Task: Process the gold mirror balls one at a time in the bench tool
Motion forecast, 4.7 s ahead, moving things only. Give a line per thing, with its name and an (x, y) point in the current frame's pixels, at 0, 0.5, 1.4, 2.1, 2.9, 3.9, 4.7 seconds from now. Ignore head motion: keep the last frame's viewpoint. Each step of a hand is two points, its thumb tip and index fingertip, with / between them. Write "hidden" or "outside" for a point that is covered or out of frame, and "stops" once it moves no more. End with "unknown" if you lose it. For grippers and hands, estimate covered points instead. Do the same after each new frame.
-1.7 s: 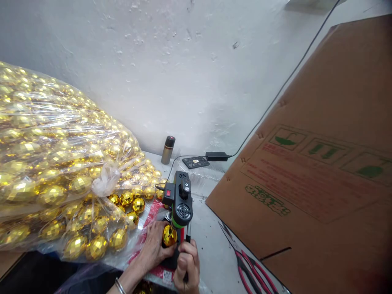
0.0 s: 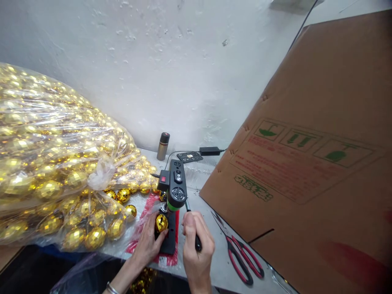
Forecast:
gold mirror ball: (130, 213) (130, 213) (130, 213) (130, 213) (130, 213) (135, 212) (159, 221)
black-handled drill press lever: (194, 232) (194, 234) (188, 243) (188, 242) (186, 243) (190, 237) (194, 233)
left hand: (164, 228)/(159, 212) (166, 231)/(165, 217) (170, 232)/(167, 219) (168, 233)/(167, 219) (169, 231)/(166, 218) (138, 216)/(140, 207) (162, 223)/(159, 210)
right hand: (189, 217)/(182, 231) (188, 221)/(181, 233) (186, 237)/(176, 245) (185, 237)/(175, 246) (184, 235)/(175, 243) (185, 227)/(179, 241) (188, 220)/(181, 231)

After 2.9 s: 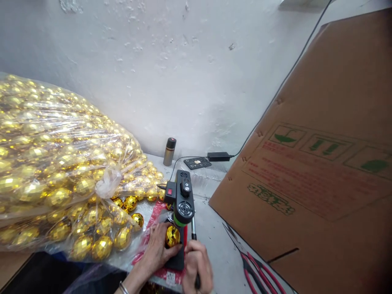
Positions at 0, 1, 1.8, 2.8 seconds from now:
gold mirror ball: (137, 221) (141, 221) (166, 233) (172, 237)
black-handled drill press lever: (195, 261) (200, 256) (205, 252) (198, 259)
left hand: (177, 243)/(173, 228) (144, 225)/(146, 215) (169, 234)/(165, 219) (176, 248)/(174, 228)
right hand: (193, 251)/(184, 261) (194, 244)/(188, 260) (198, 236)/(191, 248) (194, 252)/(186, 264)

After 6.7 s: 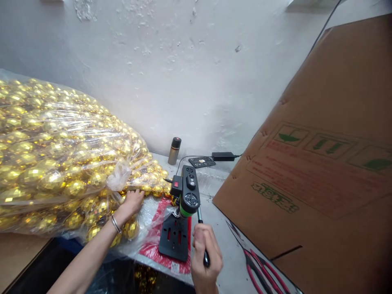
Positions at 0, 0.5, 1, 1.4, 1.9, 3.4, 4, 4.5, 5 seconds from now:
gold mirror ball: (137, 196) (155, 215) (170, 224) (177, 229) (178, 229) (178, 226) (177, 230) (177, 263) hidden
black-handled drill press lever: (203, 243) (207, 242) (211, 237) (210, 238) (207, 246) (202, 246) (213, 235) (206, 242) (208, 240)
left hand: (140, 202)/(145, 196) (159, 212)/(157, 210) (176, 224)/(168, 217) (178, 236)/(175, 220) (180, 240)/(178, 223) (180, 240)/(178, 225) (178, 248)/(177, 227) (149, 191)/(148, 187) (153, 193)/(149, 191)
right hand: (200, 233)/(193, 245) (203, 228)/(195, 241) (204, 221)/(198, 237) (203, 224)/(197, 238) (201, 236)/(193, 247) (201, 245)/(190, 256) (205, 224)/(197, 235) (201, 230)/(193, 241) (203, 227)/(196, 239)

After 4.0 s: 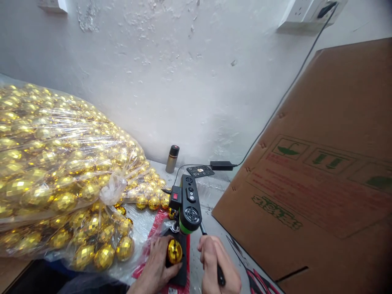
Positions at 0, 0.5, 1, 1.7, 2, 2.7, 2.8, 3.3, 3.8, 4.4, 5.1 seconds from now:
gold mirror ball: (175, 251) outside hidden hidden hidden hidden hidden hidden hidden hidden hidden
gold mirror ball: (141, 202) (140, 202) (145, 208) (172, 249) (175, 248) (174, 249) (175, 249) (174, 249) (174, 247) (167, 278) hidden
gold mirror ball: (154, 203) (154, 203) (154, 203) (154, 203) (154, 203) (154, 203) (154, 203) (154, 203) (154, 203) (154, 203) (155, 211)
black-handled drill press lever: (214, 260) (207, 268) (209, 266) (211, 263) (211, 265) (203, 275) (203, 275) (203, 273) (198, 275) (211, 264) (208, 267)
left hand: (175, 268)/(174, 243) (145, 202)/(143, 197) (149, 206)/(145, 202) (173, 257)/(172, 236) (177, 257)/(177, 238) (175, 261)/(177, 242) (175, 261)/(177, 241) (176, 261)/(177, 240) (176, 261)/(177, 239) outside/(169, 261) (159, 205)/(156, 207)
right hand: (205, 246)/(196, 259) (200, 252)/(192, 267) (203, 249)/(195, 265) (203, 246)/(196, 261) (204, 249)/(197, 263) (200, 267)/(188, 278) (199, 266)/(188, 279) (199, 268)/(189, 278) (195, 270)/(186, 280) (206, 247)/(197, 264) (204, 250)/(194, 267)

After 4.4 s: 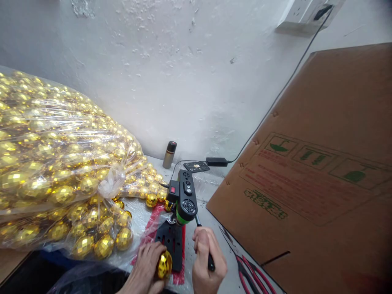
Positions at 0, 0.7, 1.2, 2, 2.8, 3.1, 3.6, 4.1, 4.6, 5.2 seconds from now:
gold mirror ball: (151, 200) (153, 203) (166, 235) (172, 238) (172, 237) (172, 237) (172, 237) (172, 236) (163, 267) hidden
black-handled drill press lever: (206, 248) (203, 251) (206, 247) (205, 250) (198, 260) (198, 259) (198, 258) (191, 260) (205, 251) (199, 255)
left hand: (164, 278)/(166, 249) (156, 198)/(154, 200) (167, 238)/(163, 222) (173, 243)/(172, 226) (173, 247)/(173, 229) (173, 247)/(172, 229) (173, 248)/(173, 229) (175, 249)/(173, 230) (166, 287)/(164, 248) unknown
right hand: (202, 234)/(193, 248) (199, 236)/(191, 251) (201, 230)/(194, 249) (199, 235)/(192, 250) (194, 253)/(184, 261) (196, 252)/(184, 261) (195, 252)/(185, 262) (189, 258)/(180, 265) (198, 236)/(191, 248) (194, 245)/(188, 257)

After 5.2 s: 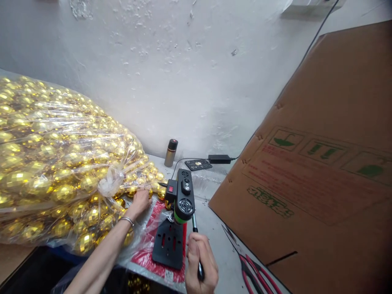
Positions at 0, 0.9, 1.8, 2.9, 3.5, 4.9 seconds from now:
gold mirror ball: hidden (167, 235) (172, 236) (173, 236) (169, 274) hidden
gold mirror ball: hidden (139, 209) (139, 209) (139, 209) (139, 209) (154, 231)
black-handled drill press lever: (198, 253) (203, 247) (197, 258) (193, 258) (200, 252) (204, 246)
right hand: (192, 243)/(186, 255) (197, 231)/(190, 246) (193, 249)/(184, 258) (190, 256)/(180, 265) (195, 238)/(186, 252) (197, 232)/(189, 243)

